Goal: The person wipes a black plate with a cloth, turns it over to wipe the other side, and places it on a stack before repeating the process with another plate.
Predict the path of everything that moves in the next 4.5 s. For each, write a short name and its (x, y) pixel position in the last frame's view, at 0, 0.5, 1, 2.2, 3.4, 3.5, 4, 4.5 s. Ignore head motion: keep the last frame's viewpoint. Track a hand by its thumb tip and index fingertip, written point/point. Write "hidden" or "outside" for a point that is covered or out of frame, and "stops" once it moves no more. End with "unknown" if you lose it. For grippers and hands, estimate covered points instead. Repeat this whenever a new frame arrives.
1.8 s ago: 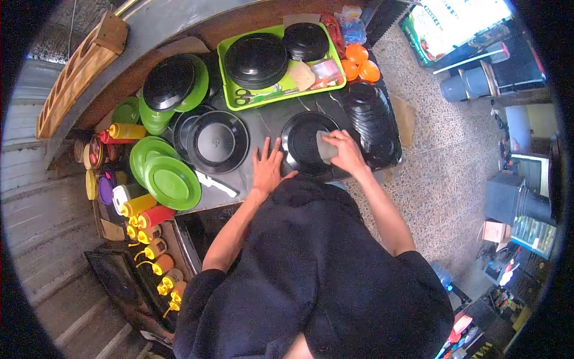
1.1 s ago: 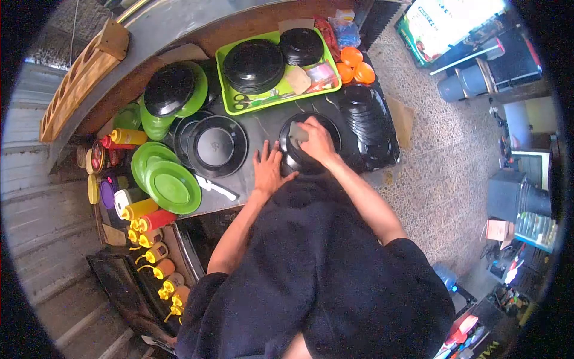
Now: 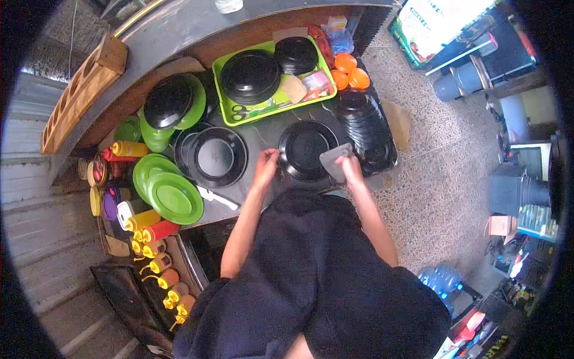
gray cloth: (335, 161) (337, 160) (347, 149) (297, 141) (287, 134) (297, 135) (322, 174) (301, 137)
left hand: (277, 151)/(276, 150) (281, 154)/(283, 155) (275, 168)/(285, 159) (290, 179)/(269, 145) (292, 180)/(273, 148) stops
right hand: (338, 160)/(337, 158) (341, 157)/(339, 159) (352, 147)/(333, 138) (303, 146)/(298, 130) (298, 137)/(283, 119) (308, 139)/(294, 119) (330, 176)/(320, 158) (310, 145)/(305, 121)

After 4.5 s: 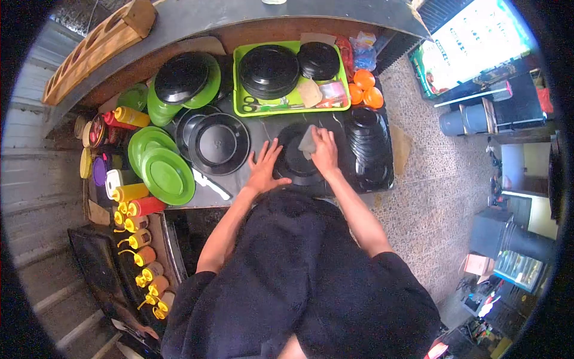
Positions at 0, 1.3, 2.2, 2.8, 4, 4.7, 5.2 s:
gray cloth: (308, 142) (316, 135) (288, 179) (330, 153) (306, 141) (326, 175) (336, 155)
left hand: (290, 183)/(280, 146) (290, 184)/(271, 142) (288, 180)/(272, 145) (291, 184)/(282, 150) (293, 183)/(284, 151) (294, 183)/(285, 152) (281, 159)/(276, 159)
right hand: (314, 152)/(314, 127) (319, 145)/(322, 120) (295, 182)/(288, 171) (336, 160)/(328, 146) (310, 152)/(311, 130) (335, 177)/(321, 169) (343, 146)/(335, 150)

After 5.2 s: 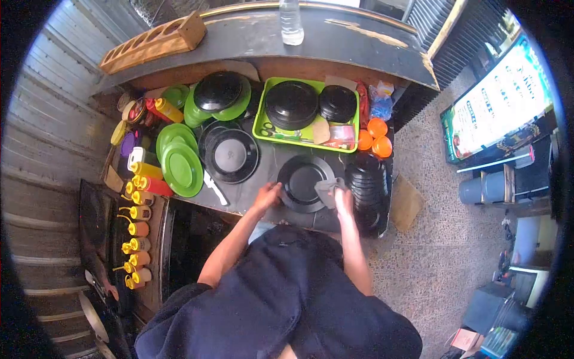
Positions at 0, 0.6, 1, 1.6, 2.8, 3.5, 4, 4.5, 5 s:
gray cloth: (329, 191) (344, 189) (346, 163) (319, 126) (266, 167) (256, 173) (311, 188) (329, 192) (313, 178)
black plate: (306, 183) (300, 176) (294, 135) (293, 104) stops
black plate: (231, 156) (231, 156) (231, 156) (231, 156) (232, 154) (231, 155) (275, 174) (300, 190) (300, 187)
left hand: (280, 183)/(278, 183) (263, 170)/(267, 172) (262, 148)/(261, 140) (269, 118)/(264, 114) (213, 153)/(202, 154) (215, 158)/(204, 156) (250, 177)/(244, 174) (278, 203)/(270, 198) (293, 216)/(279, 181)
right hand: (337, 184)/(330, 186) (353, 183)/(341, 174) (364, 154)/(339, 138) (324, 121)/(318, 110) (272, 152)/(264, 155) (261, 162)/(256, 159) (320, 174)/(308, 176) (337, 187)/(332, 182) (315, 184)/(321, 163)

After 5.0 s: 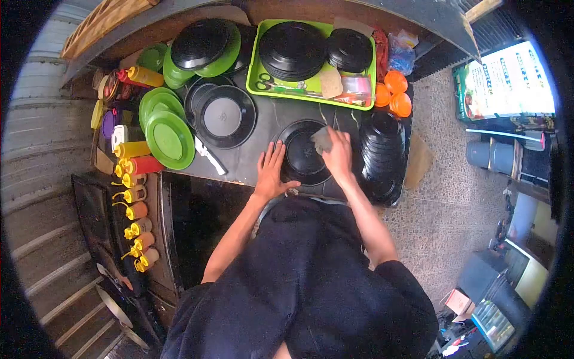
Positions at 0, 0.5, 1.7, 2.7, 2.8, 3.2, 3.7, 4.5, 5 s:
gray cloth: (322, 140) (296, 136) (281, 169) (331, 165) (333, 158) (327, 130) (328, 151) (329, 148) (308, 169)
black plate: (308, 152) (309, 153) (306, 153) (315, 150) (315, 147) (314, 135) (314, 134) (311, 137) (311, 138)
left hand: (300, 185)/(282, 145) (301, 185)/(282, 145) (290, 183)/(268, 153) (303, 184)/(285, 147) (304, 181)/(287, 146) (297, 163)/(287, 134) (297, 164)/(286, 135) (297, 170)/(283, 138) (297, 171)/(284, 142)
right hand: (325, 147)/(332, 123) (302, 142)/(292, 126) (286, 174)/(276, 164) (337, 175)/(340, 153) (339, 168)/(342, 147) (326, 140)/(336, 111) (332, 162)/(339, 137) (327, 157)/(335, 144) (308, 178)/(309, 162)

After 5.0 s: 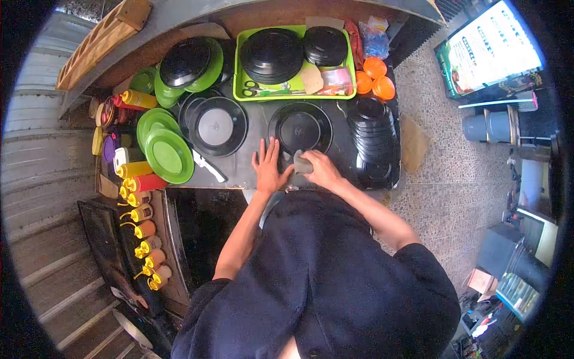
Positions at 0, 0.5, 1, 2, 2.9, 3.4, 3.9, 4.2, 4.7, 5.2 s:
gray cloth: (302, 163) (305, 127) (292, 156) (320, 136) (273, 150) (296, 167) (326, 120) (317, 144) (329, 155) (327, 148)
left hand: (293, 168)/(275, 141) (289, 164)/(267, 135) (287, 165)/(268, 137) (289, 163)/(272, 138) (285, 163)/(260, 138) (288, 177)/(268, 138) (293, 164)/(269, 137) (293, 163)/(270, 137) (275, 138)/(260, 126) (269, 129)/(262, 126)
right hand: (304, 172)/(302, 156) (311, 134)/(305, 117) (301, 160)/(286, 147) (321, 148)/(326, 127) (279, 154)/(268, 147) (303, 172)/(289, 167) (326, 131)/(327, 113) (316, 154)/(325, 139) (327, 149)/(327, 138) (325, 142)/(321, 138)

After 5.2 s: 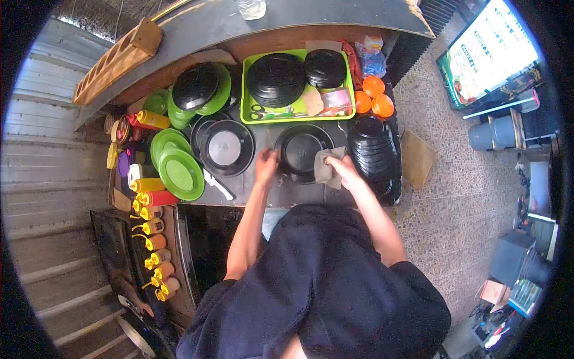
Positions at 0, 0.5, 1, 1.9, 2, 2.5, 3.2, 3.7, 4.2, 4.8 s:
gray cloth: (328, 167) (340, 164) (343, 164) (312, 155) (312, 155) (289, 168) (293, 146) (324, 175) (323, 163) (303, 157)
left hand: (274, 150)/(268, 147) (258, 156)/(268, 153) (264, 162)/(266, 157) (298, 191)/(272, 156) (298, 191)/(273, 157) (298, 192)/(274, 157) (302, 194)/(282, 164) (300, 194)/(280, 164) (301, 193)/(276, 162) (299, 195)/(274, 161)
right hand: (326, 161)/(323, 157) (344, 158)/(340, 153) (339, 169)/(335, 162) (318, 163)/(317, 143) (318, 162)/(315, 142) (299, 170)/(284, 159) (303, 147)/(292, 133) (333, 179)/(325, 163) (334, 169)/(322, 154) (305, 161)/(300, 148)

